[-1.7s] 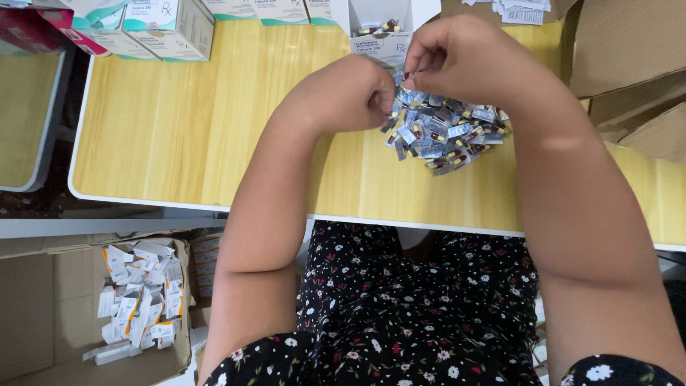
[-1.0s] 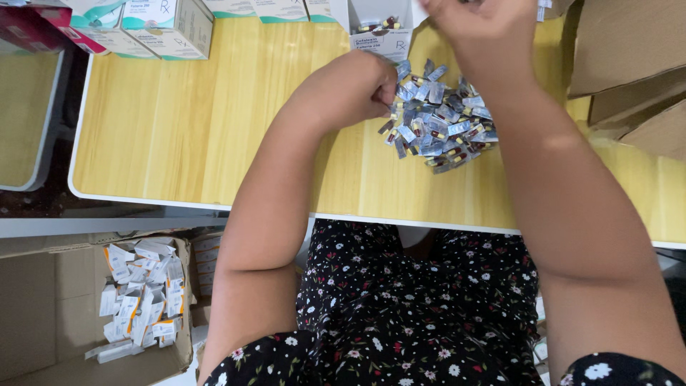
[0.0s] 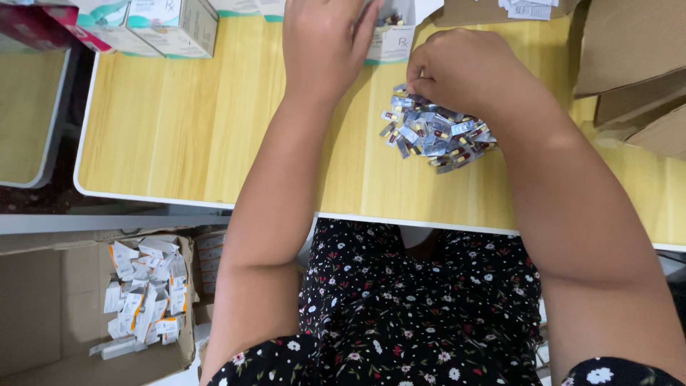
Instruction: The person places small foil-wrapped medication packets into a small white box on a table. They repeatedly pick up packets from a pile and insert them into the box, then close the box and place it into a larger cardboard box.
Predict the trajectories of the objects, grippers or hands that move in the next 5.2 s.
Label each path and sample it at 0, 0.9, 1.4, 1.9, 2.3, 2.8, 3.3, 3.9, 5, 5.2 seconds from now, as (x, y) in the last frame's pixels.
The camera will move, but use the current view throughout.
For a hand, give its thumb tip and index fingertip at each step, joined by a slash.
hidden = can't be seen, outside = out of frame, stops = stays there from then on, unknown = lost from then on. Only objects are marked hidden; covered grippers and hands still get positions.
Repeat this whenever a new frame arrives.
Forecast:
left hand: (376, 4)/outside (390, 24)/(379, 15) (387, 101)/(393, 86) (388, 108)/(388, 98) (382, 116)/(387, 103) (381, 109)/(382, 101) (379, 111)/(387, 98) (383, 108)/(387, 88) (375, 3)/(354, 20) (387, 29)/(382, 24)
right hand: (418, 89)/(416, 84) (420, 47)/(418, 41) (431, 99)/(433, 89) outside (438, 75)/(429, 60) (434, 66)/(425, 60) (437, 66)/(430, 63) (428, 101)/(430, 74) (430, 96)/(426, 83) (428, 100)/(424, 86)

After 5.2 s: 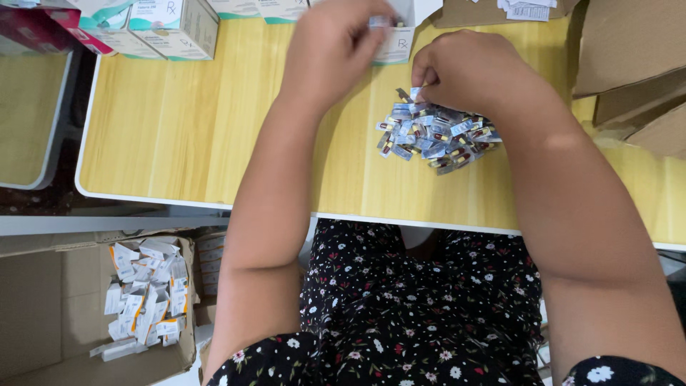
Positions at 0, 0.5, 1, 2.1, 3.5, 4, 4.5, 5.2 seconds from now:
left hand: (386, 30)/(381, 25) (392, 99)/(400, 87) (387, 31)/(387, 23) (392, 126)/(394, 105) (405, 117)/(399, 101) (404, 116)/(399, 100) (399, 67)/(389, 63) (389, 76)/(389, 66)
right hand: (427, 100)/(423, 86) (424, 75)/(421, 66) (457, 28)/(455, 26) unknown

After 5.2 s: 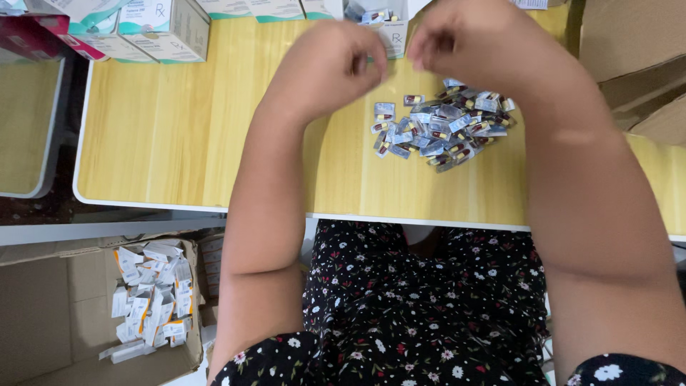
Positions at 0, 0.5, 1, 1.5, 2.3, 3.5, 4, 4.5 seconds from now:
left hand: (382, 71)/(381, 61) (377, 119)/(382, 100) (379, 115)/(379, 102) (373, 9)/(361, 16) (377, 121)/(383, 103) (384, 34)/(378, 28) (398, 69)/(398, 60) (381, 100)/(376, 88)
right hand: (421, 57)/(413, 53) (423, 95)/(424, 85) outside/(431, 7) (440, 80)/(447, 64) (477, 63)/(480, 22) (434, 93)/(423, 82) (427, 69)/(421, 60) (438, 17)/(431, 14)

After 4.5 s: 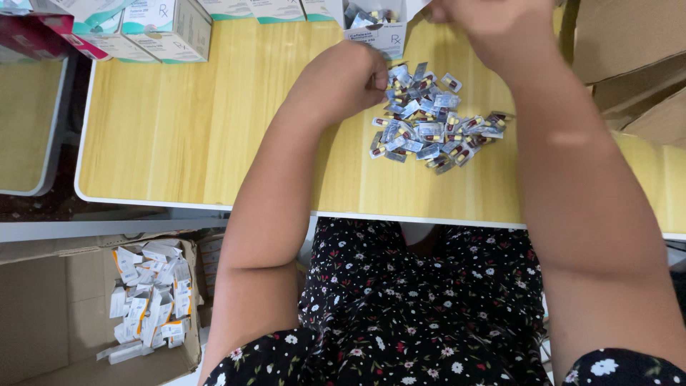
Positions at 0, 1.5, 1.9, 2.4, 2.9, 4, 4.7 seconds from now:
foil capsule packet: hidden (394, 81) (388, 85) (377, 14) hidden hidden hidden
left hand: (381, 99)/(377, 87) (381, 89)/(388, 74) (376, 84)/(379, 77) (366, 19)/(360, 18) (383, 85)/(388, 70) (372, 99)/(372, 93) (374, 87)/(376, 82)
right hand: (438, 16)/(431, 13) (425, 22)/(431, 18) (414, 100)/(405, 78) (417, 76)/(412, 72) (416, 64)/(414, 48) (407, 5)/(418, 10) (413, 77)/(415, 71)

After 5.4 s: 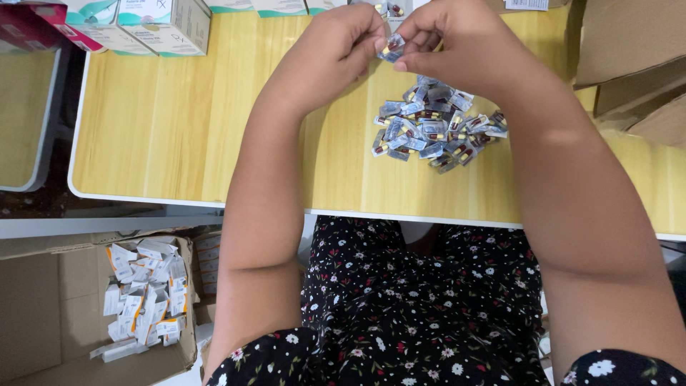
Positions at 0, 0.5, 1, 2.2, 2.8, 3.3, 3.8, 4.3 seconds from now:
foil capsule packet: (390, 46) (377, 12) hidden hidden hidden hidden hidden hidden
foil capsule packet: hidden hidden hidden (397, 100) (391, 73) hidden hidden hidden
left hand: (376, 44)/(375, 42) (363, 8)/(364, 6) outside/(341, 6) (384, 105)/(386, 92) (387, 79)/(378, 71) (377, 25)/(371, 21) (380, 34)/(374, 30) (384, 93)/(388, 77)
right hand: (395, 67)/(388, 48) (401, 61)/(405, 50) (439, 10)/(441, 3) unknown

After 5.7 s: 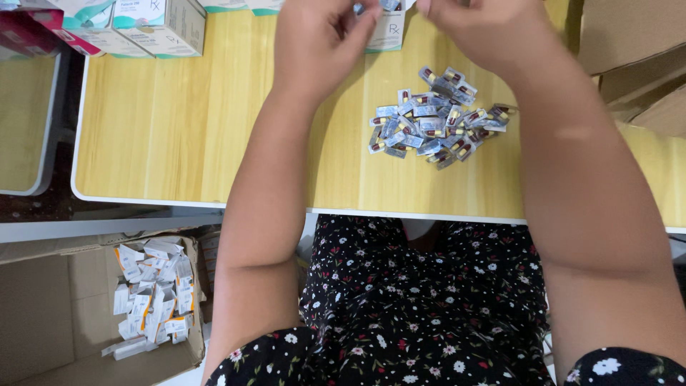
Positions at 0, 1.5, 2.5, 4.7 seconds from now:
left hand: (376, 11)/(361, 18) (376, 112)/(378, 101) (383, 112)/(380, 101) (476, 152)/(495, 121)

